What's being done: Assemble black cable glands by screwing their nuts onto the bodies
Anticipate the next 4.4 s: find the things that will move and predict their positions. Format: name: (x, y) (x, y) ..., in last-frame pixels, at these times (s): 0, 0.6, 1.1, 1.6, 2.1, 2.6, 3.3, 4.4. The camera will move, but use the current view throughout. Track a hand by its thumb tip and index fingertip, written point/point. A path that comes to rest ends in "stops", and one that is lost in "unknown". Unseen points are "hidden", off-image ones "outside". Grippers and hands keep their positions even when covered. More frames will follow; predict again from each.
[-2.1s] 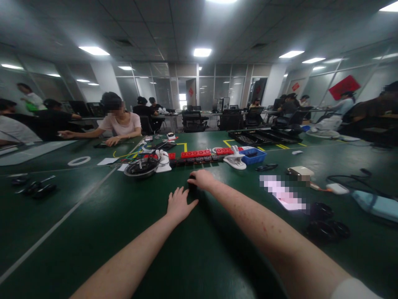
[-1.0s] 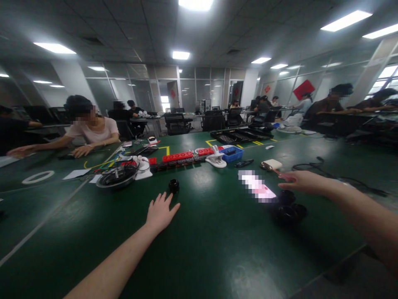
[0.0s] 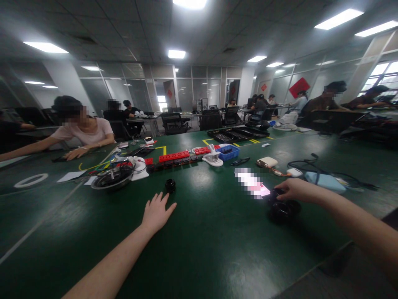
black cable gland: (277, 195) (265, 198) (240, 200) (202, 198) (186, 186) (184, 181) stops
right hand: (279, 196)/(275, 191) (268, 199)/(262, 195) (245, 206)/(237, 198) (205, 204)/(201, 197) (187, 185)/(188, 182) (185, 179)/(186, 176) (184, 179)/(185, 176) (282, 216)/(269, 206)

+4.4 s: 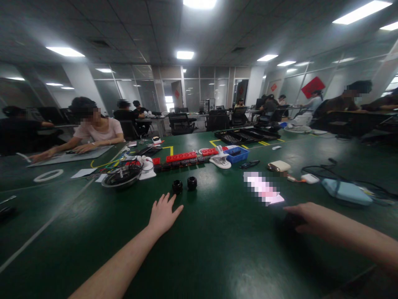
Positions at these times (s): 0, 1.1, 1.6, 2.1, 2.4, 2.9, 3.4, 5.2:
black cable gland: (290, 221) (267, 230) (247, 238) (224, 239) (209, 236) (187, 224) (175, 204) (177, 195)
right hand: (299, 227)/(283, 215) (273, 239)/(258, 223) (253, 249)/(240, 234) (228, 254)/(221, 238) (210, 250)/(205, 233) (186, 237)/(186, 221) (171, 215)/(177, 205) (281, 198)/(276, 193)

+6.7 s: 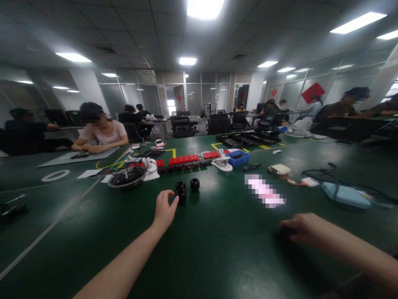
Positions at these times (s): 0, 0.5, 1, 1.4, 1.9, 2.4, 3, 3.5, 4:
black cable gland: (287, 232) (263, 233) (240, 229) (224, 223) (215, 216) (210, 210) (202, 201) (196, 192) (196, 191)
right hand: (294, 236)/(279, 227) (269, 239)/(256, 230) (242, 234)/(232, 226) (226, 227)/(218, 218) (216, 219)/(209, 212) (211, 213)/(205, 205) (202, 202)/(198, 198) (198, 194)/(196, 188) (197, 193)/(195, 187)

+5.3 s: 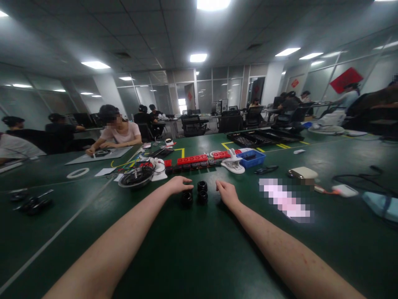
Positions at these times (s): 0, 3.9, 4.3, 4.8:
black cable gland: (187, 188) (195, 250) stops
left hand: (193, 186)/(192, 182) (204, 263)/(212, 244) (206, 263)/(208, 234) (205, 257)/(205, 246)

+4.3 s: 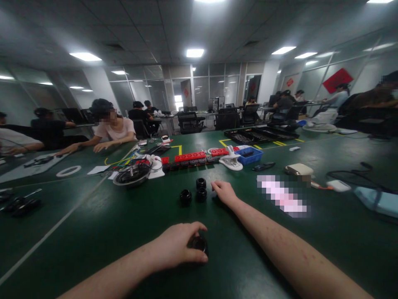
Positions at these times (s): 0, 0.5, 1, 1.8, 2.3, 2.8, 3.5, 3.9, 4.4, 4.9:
black cable gland: (198, 244) (198, 246) (200, 248) (197, 242) (193, 242) (193, 238) (197, 230) (196, 231) (196, 233) (195, 235)
left hand: (208, 260)/(209, 230) (206, 254)/(205, 243) (208, 277)/(207, 240) (201, 255)/(197, 239) (199, 255)/(197, 240) (202, 250)/(198, 234) (203, 244)/(192, 231) (201, 241)/(192, 233) (195, 243)/(194, 233) (194, 240)/(196, 230)
right hand: (211, 186)/(211, 184) (210, 184)/(212, 188) (219, 177)/(217, 187) (196, 253)/(194, 237) (201, 253)/(187, 245) (205, 262)/(188, 245) (202, 232)/(197, 215) (198, 241)/(197, 224) (196, 240)/(194, 227) (198, 240)/(187, 229)

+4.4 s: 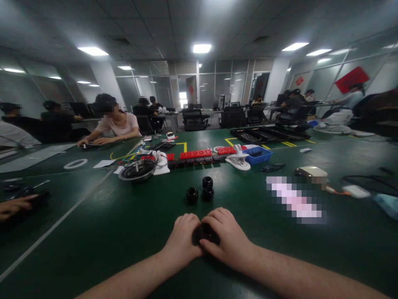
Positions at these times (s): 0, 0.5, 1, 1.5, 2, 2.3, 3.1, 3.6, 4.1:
left hand: (202, 244)/(201, 234) (200, 241)/(203, 231) (203, 239)/(201, 234) (204, 242)/(199, 234) (210, 244)/(199, 231) (211, 245)/(199, 232) (202, 242)/(200, 233) (205, 240)/(202, 231) (207, 242)/(201, 231)
right hand: (204, 243)/(202, 228) (207, 243)/(196, 230) (205, 256)/(194, 248) (213, 251)/(213, 255) (213, 234)/(218, 242) (214, 235)/(213, 230) (203, 241)/(203, 223) (200, 250)/(196, 227) (203, 255)/(198, 240)

